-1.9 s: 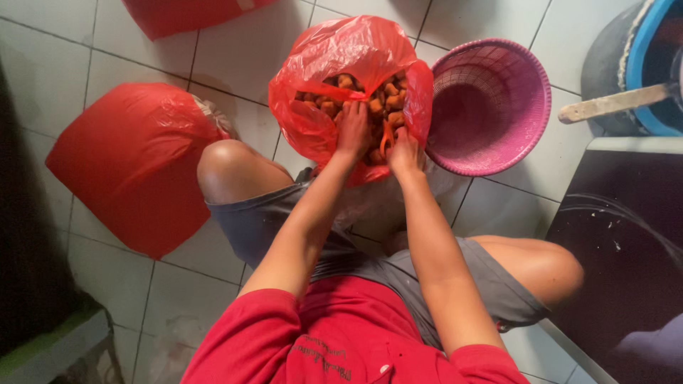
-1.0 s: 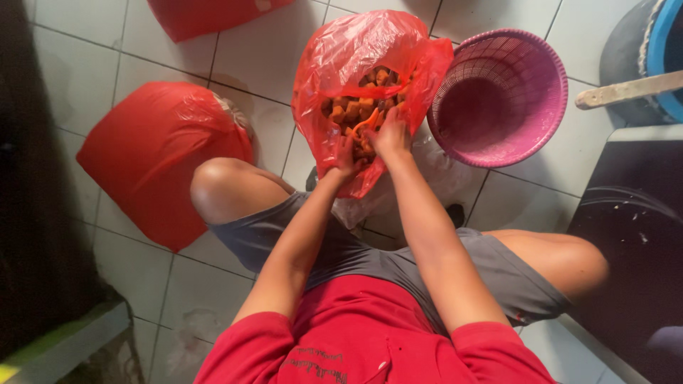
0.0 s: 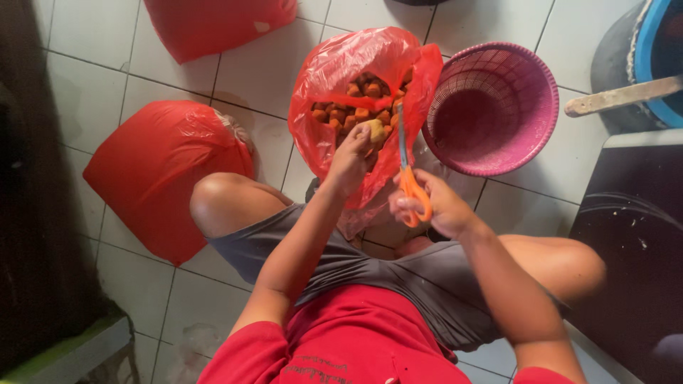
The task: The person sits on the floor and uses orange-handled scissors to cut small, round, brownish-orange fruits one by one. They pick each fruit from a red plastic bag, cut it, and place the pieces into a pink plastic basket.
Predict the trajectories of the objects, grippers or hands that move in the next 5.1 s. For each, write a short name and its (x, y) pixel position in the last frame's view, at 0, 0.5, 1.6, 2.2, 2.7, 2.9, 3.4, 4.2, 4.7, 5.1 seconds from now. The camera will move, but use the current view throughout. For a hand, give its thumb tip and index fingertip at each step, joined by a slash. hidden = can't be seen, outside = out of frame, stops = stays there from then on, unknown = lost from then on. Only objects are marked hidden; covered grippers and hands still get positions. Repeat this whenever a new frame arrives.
orange-handled scissors: (407, 173) (433, 221) (471, 207) (463, 209) (514, 200) (479, 191) (443, 206) (440, 213) (490, 195) (446, 192)
small brownish-orange fruit: (374, 131) (419, 142) hidden (510, 107) stops
small brownish-orange fruit: hidden hidden (465, 127) (458, 169) (490, 155) stops
small brownish-orange fruit: hidden hidden hidden hidden hidden hidden (381, 134) (428, 170) (445, 160) (457, 151)
left hand: (365, 128)/(375, 124) (413, 141)/(427, 137) (456, 120)/(475, 115) (457, 171)/(466, 158) (380, 127)/(371, 121) (377, 148)/(360, 131) (378, 124)/(384, 137) (438, 156)/(436, 167) (384, 120)/(372, 115) (378, 135)/(372, 128)
right hand: (405, 202)/(399, 185) (457, 254)/(408, 228) (493, 243)/(445, 214) (465, 240)/(440, 220) (501, 223)/(487, 205) (468, 219)/(456, 203) (458, 236)/(417, 216) (437, 246)/(425, 223) (484, 228)/(466, 205) (448, 216)/(426, 204)

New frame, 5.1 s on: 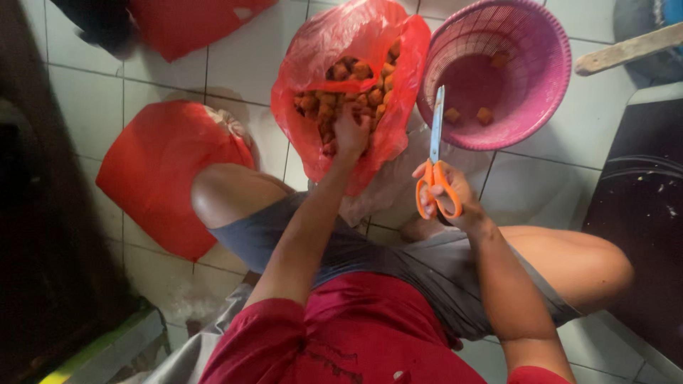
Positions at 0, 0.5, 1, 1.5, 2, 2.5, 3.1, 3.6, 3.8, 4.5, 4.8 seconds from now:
orange-handled scissors: (434, 161) (431, 158) (458, 146) (516, 140) (458, 149) (454, 169) (492, 126) (379, 117) (385, 106) (396, 135) (406, 135)
small brownish-orange fruit: hidden (433, 60) (460, 92) hidden hidden hidden hidden hidden hidden hidden hidden
small brownish-orange fruit: hidden hidden hidden hidden hidden hidden hidden hidden (366, 80) (378, 68) (376, 57)
left hand: (366, 108)/(359, 102) (415, 60)/(424, 58) (445, 95)/(454, 92) (413, 80)/(411, 83) (367, 98)/(361, 95) (438, 101)/(446, 108) (436, 74)/(435, 70) (364, 107)/(362, 91) (360, 79)/(365, 82) (371, 61)/(383, 64) (366, 50)/(381, 55)
right hand: (438, 186)/(417, 176) (453, 182)/(409, 171) (471, 178)/(438, 159) (512, 168)/(489, 144) (455, 174)/(436, 159) (480, 202)/(428, 183) (479, 137)/(470, 133) (367, 131)/(369, 134) (378, 125)/(374, 124) (421, 148)/(389, 156) (432, 151)/(389, 151)

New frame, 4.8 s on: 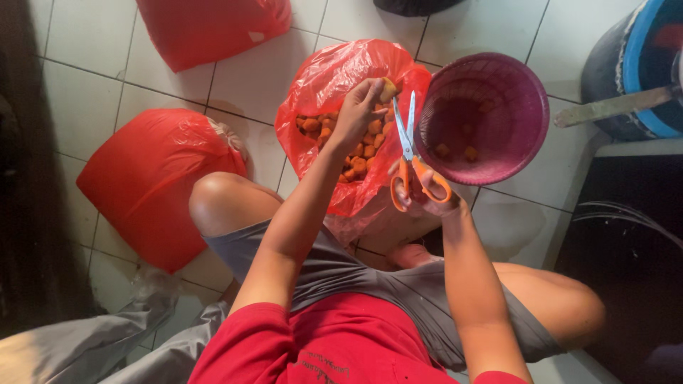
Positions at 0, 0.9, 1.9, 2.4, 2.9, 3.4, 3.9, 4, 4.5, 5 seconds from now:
orange-handled scissors: (410, 157) (473, 133) (408, 172) (425, 166) (469, 153) (428, 158) (402, 182) (404, 182) (448, 163) (456, 151)
small brownish-orange fruit: hidden hidden (389, 94) (417, 118) hidden hidden hidden hidden hidden hidden
small brownish-orange fruit: hidden hidden hidden hidden hidden hidden (385, 108) (390, 109) (458, 111) hidden
left hand: (379, 82)/(391, 89) (377, 109)/(378, 109) (385, 95)/(400, 94) (412, 122)/(423, 124) (388, 103)/(392, 102) (337, 118)/(336, 111) (374, 106)/(385, 103) (380, 105)/(392, 102) (434, 110)/(438, 109) (369, 124)/(370, 126)
right hand: (433, 172)/(392, 170) (473, 151)/(453, 140) (433, 194)/(390, 187) (433, 189)/(412, 175) (476, 179)/(450, 158) (428, 178)/(411, 167) (429, 202)/(384, 194) (428, 205)/(384, 196) (439, 184)/(429, 171) (461, 158)/(440, 155)

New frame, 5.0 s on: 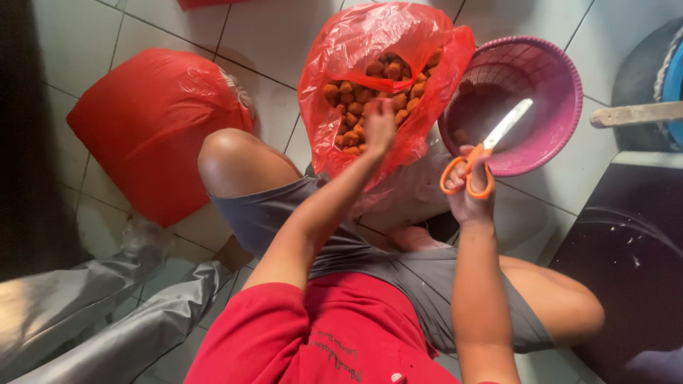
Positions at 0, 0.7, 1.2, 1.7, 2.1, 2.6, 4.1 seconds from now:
orange-handled scissors: (486, 147) (426, 167) (460, 167) (506, 164) (449, 164) (449, 173) (442, 179)
small brownish-orange fruit: hidden (422, 85) (438, 112) hidden hidden hidden hidden
small brownish-orange fruit: hidden hidden hidden hidden (398, 113) (458, 110) hidden
left hand: (389, 100)/(389, 102) (408, 85)/(416, 81) (433, 113)/(430, 99) (392, 114)/(387, 103) (403, 119)/(401, 107) (454, 106)/(461, 107) (412, 107)/(419, 105)
right hand: (491, 156)/(466, 148) (451, 191)/(405, 183) (447, 193)/(438, 175) (506, 198)/(481, 168) (455, 192)/(425, 173) (475, 204)/(423, 182) (471, 209)/(414, 188)

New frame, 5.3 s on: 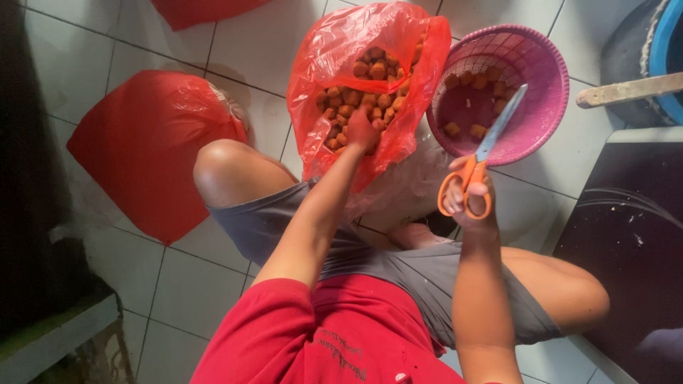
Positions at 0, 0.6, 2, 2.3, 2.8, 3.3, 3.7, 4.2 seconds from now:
orange-handled scissors: (480, 157) (433, 173) (483, 151) (464, 153) (459, 157) (453, 158) (433, 177) (463, 159)
small brownish-orange fruit: hidden hidden hidden hidden hidden (392, 109) (424, 86) (454, 118)
small brownish-orange fruit: hidden hidden hidden hidden hidden hidden (402, 88) (433, 118)
left hand: (380, 116)/(370, 105) (405, 115)/(404, 107) (412, 85)/(408, 80) (382, 143)/(375, 129) (369, 122)/(356, 112) (403, 107)/(405, 109) (419, 75)/(432, 68) (459, 121)/(464, 108)
right hand: (482, 190)/(455, 166) (455, 201)/(409, 183) (474, 179)/(456, 157) (458, 179)/(440, 161) (452, 181)/(436, 164) (453, 189)/(426, 167) (460, 210)/(404, 186) (452, 183)/(439, 166)

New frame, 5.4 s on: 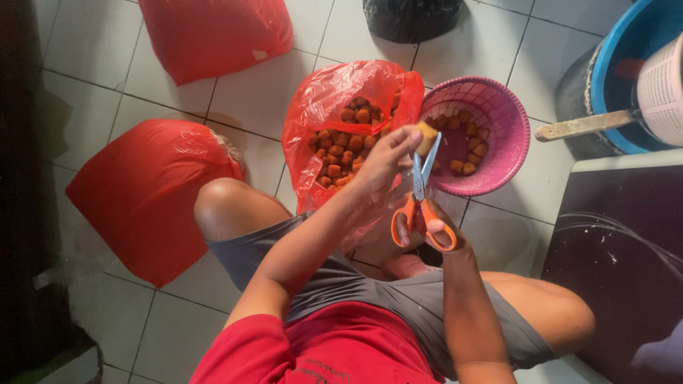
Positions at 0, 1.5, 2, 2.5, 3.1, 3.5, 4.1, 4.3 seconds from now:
orange-handled scissors: (418, 196) (460, 182) (419, 183) (421, 201) (454, 193) (460, 188) (410, 200) (406, 204)
small brownish-orange fruit: hidden hidden (371, 144) (422, 145) (446, 141) hidden hidden hidden
left hand: (418, 135)/(428, 137) (356, 143)/(350, 129) (375, 147)/(369, 136) (418, 144)/(425, 141) (455, 145)/(440, 114) (367, 143)/(361, 132) (390, 144)/(395, 141) (391, 129)/(406, 128)
right hand: (436, 226)/(396, 205) (450, 203)/(439, 187) (431, 211)/(400, 195) (444, 227)/(394, 209) (447, 221)/(433, 201) (454, 212)/(439, 196) (427, 221)/(390, 211) (427, 229)/(396, 224)

